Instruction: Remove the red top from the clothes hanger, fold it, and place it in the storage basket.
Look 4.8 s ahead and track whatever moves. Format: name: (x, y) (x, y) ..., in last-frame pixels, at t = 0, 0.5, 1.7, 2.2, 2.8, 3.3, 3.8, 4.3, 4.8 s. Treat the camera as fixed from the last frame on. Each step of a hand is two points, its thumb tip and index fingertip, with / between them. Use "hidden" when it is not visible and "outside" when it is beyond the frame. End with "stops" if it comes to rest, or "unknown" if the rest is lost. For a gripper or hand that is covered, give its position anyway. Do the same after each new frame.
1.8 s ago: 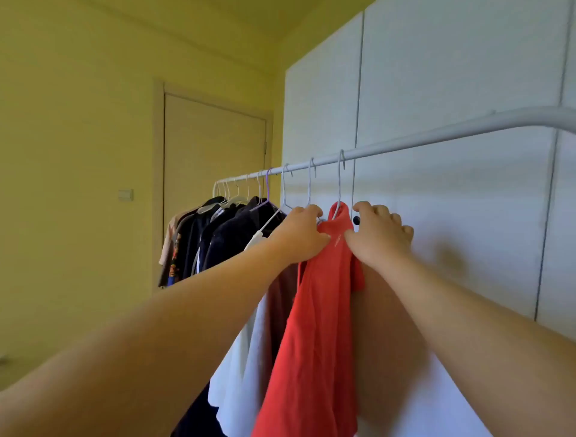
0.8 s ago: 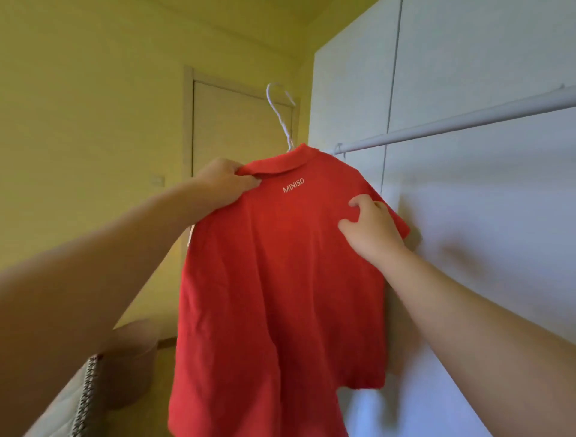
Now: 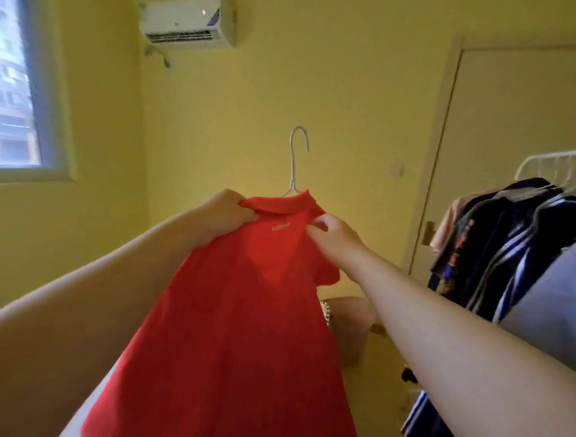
red polo shirt: (248, 324) (249, 306) (223, 291) (225, 276) (179, 322) (195, 391) (173, 419) (169, 426) (166, 391)
metal wire hanger: (293, 185) (267, 198) (226, 220) (229, 225) (238, 265) (220, 336) (175, 356) (121, 364) (121, 364)
left hand: (257, 217)/(259, 223) (275, 247)/(272, 232) (175, 222)/(181, 216) (147, 239)/(163, 233) (174, 252)/(175, 256) (173, 325)/(172, 329) (139, 366)/(141, 369) (128, 360)/(129, 361) (112, 352)/(112, 352)
right hand: (306, 226)/(306, 228) (249, 226)/(248, 226) (242, 201)/(239, 210) (254, 213)/(253, 219) (258, 214)/(257, 223) (232, 293)/(230, 299) (176, 317)/(178, 324) (164, 387)/(157, 392) (192, 327)/(185, 330)

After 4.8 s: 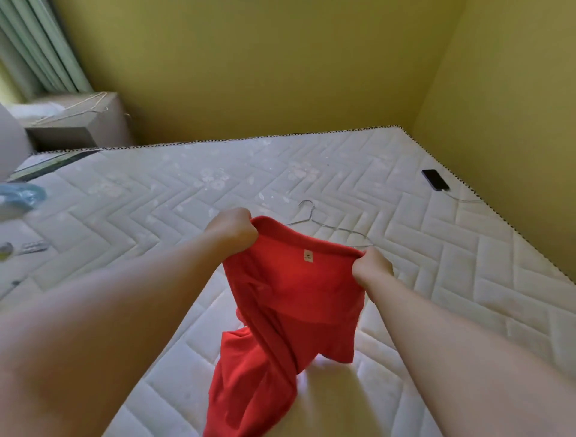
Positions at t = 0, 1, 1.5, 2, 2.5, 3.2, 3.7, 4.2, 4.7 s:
red polo shirt: (284, 315) hidden (351, 359) (332, 323) (325, 360) (318, 378) (321, 398) (316, 387) (318, 351)
left hand: (244, 228)/(250, 227) outside (314, 230)/(302, 233) (322, 234)/(306, 225) (304, 319)/(303, 310) outside/(240, 414) outside/(222, 419) (253, 339)/(247, 336) (261, 292)/(256, 283)

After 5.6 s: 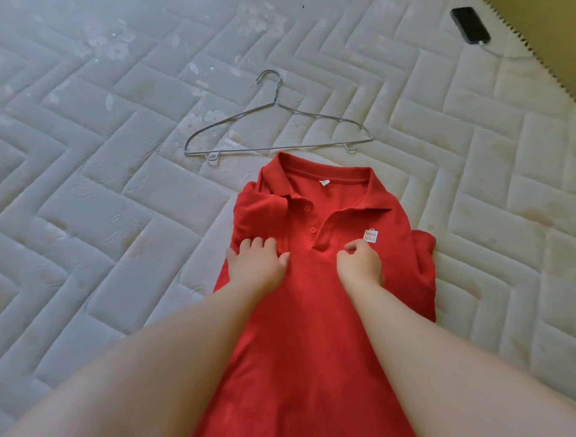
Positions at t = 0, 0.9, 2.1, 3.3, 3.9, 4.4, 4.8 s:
red polo shirt: (315, 302) (344, 300) (333, 296) (321, 291) (308, 345) (302, 352) (307, 397)
left hand: (286, 248)/(272, 241) (337, 244)/(332, 215) (361, 222)/(371, 214) (292, 225)/(294, 216) (240, 321)/(240, 287) outside/(188, 431) outside
right hand: (346, 250)/(345, 244) (467, 262)/(467, 265) (431, 229)/(427, 234) (387, 236)/(388, 222) (364, 363)/(381, 348) outside outside

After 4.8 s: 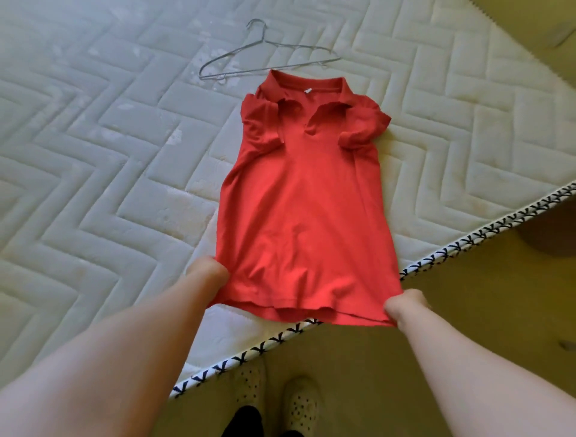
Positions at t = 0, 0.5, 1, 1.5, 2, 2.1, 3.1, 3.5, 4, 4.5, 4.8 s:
red polo shirt: (308, 203) (322, 204) (319, 152) (324, 155) (320, 167) (320, 165) (328, 103) (344, 55) (482, 28) outside outside
left hand: (223, 275)/(220, 271) (220, 230)/(219, 220) (241, 92)/(241, 92) (286, 118)/(260, 106) (275, 135)/(267, 140) (277, 132)/(271, 135) (317, 61)/(316, 79) outside outside outside outside
right hand: (393, 309)/(398, 306) (428, 256)/(419, 236) (442, 120)/(440, 105) (364, 131)/(385, 125) (365, 161)/(378, 170) (370, 158)/(379, 163) (345, 50)/(335, 47) (383, 10)/(368, 42) outside outside outside

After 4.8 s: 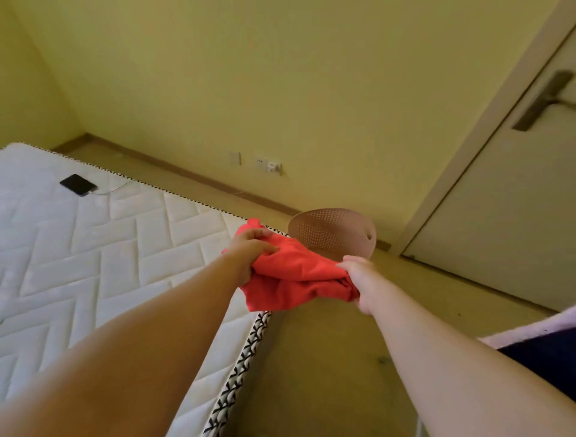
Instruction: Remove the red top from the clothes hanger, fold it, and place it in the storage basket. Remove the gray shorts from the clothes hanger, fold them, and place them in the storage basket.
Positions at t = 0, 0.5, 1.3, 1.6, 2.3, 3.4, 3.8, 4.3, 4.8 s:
red polo shirt: (290, 270) (335, 216) (338, 234) (330, 244) (322, 256) (325, 356) stops
pink perforated storage basket: (333, 236) (333, 236) (333, 236) (333, 236) (333, 236) (350, 272) (351, 327) (323, 378) (339, 401)
left hand: (276, 252)/(275, 237) (334, 204)/(334, 191) (327, 228)/(330, 215) (313, 242)/(319, 229) (320, 263)/(317, 261) (327, 310)/(335, 315) (311, 363)/(318, 368) (284, 435)/(297, 427) outside
right hand: (331, 265)/(335, 254) (363, 233)/(359, 231) (350, 237)/(354, 235) (337, 252)/(342, 248) (334, 271)/(335, 275) (349, 313)/(343, 312) (333, 371)/(328, 369) outside outside

